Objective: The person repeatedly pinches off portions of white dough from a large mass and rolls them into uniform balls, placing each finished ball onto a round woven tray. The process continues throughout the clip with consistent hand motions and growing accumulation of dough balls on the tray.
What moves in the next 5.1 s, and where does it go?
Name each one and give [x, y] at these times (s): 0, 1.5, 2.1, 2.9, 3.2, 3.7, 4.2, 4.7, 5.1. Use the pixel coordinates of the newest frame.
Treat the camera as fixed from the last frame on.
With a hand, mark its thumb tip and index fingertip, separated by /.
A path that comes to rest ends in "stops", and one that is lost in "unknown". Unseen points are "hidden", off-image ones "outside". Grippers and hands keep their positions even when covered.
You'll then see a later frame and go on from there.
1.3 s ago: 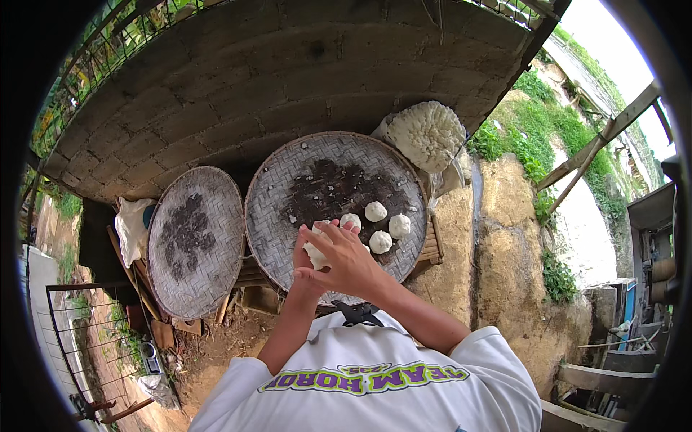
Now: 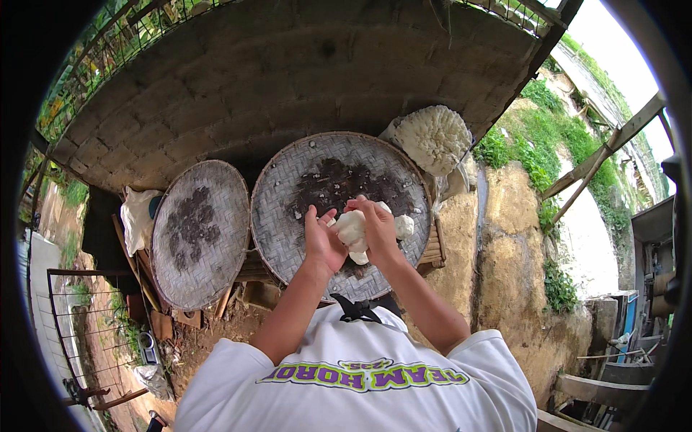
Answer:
white dough ball: [350, 229] [346, 245] [347, 236] [354, 232] [343, 244] stops
left hand: [312, 208]/[342, 209] [322, 214]/[359, 215] [316, 216]/[346, 211] [315, 206]/[344, 205] [315, 199]/[351, 197] [321, 206]/[357, 204] [316, 209]/[345, 203] [316, 194]/[352, 191] [328, 193]/[362, 197]
right hand: [357, 206]/[344, 204] [348, 234]/[343, 215] [349, 223]/[340, 217] [363, 207]/[348, 206] [345, 232]/[341, 216] [345, 225]/[340, 219] [352, 227]/[342, 213] [359, 218]/[344, 207] [366, 219]/[351, 203]

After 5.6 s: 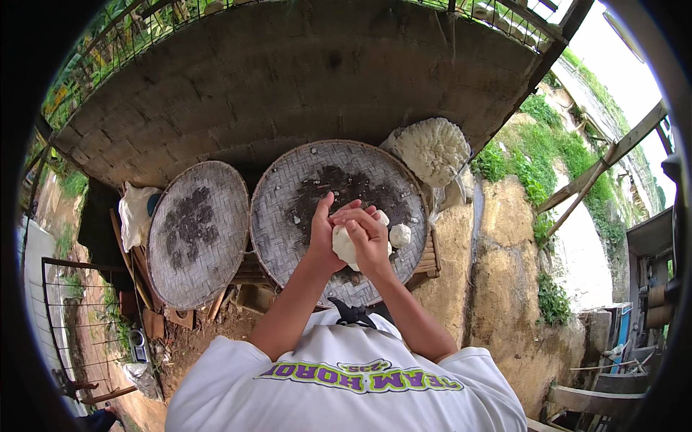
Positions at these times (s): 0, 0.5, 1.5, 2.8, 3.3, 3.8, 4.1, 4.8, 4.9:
white dough ball: [346, 242] [352, 227] [338, 248] [395, 217] [386, 223] stops
left hand: [325, 200]/[355, 205] [320, 205]/[339, 203] [321, 232]/[331, 222] [319, 273]/[326, 277] [326, 286]/[328, 290] [329, 291]/[328, 296] [335, 290]/[335, 295] [335, 278]/[334, 284] [335, 280]/[334, 285]
right hand: [354, 218]/[339, 214] [367, 210]/[349, 207] [363, 237]/[339, 230] [392, 220]/[397, 208] [384, 227]/[384, 204] [442, 157]/[448, 149] [433, 167]/[444, 155] [440, 158]/[447, 145] [441, 159]/[448, 146]

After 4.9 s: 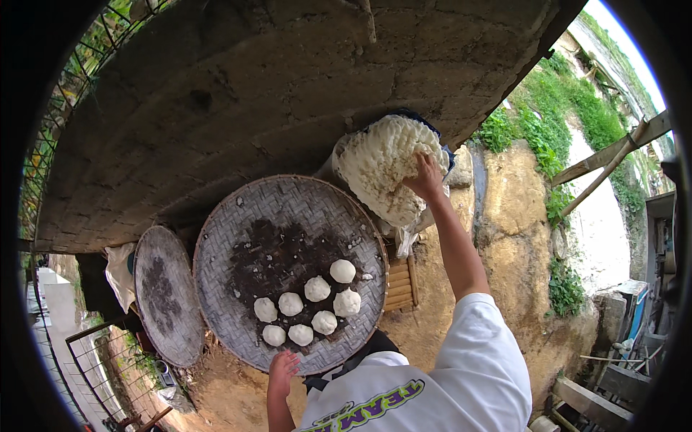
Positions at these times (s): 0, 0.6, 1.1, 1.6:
left hand: [283, 354]/[288, 352] [281, 356]/[286, 355] [287, 339]/[292, 337] [285, 338]/[290, 337]
right hand: [406, 177]/[417, 154] [381, 155]/[375, 138] [409, 166]/[420, 149] [402, 182]/[409, 159]

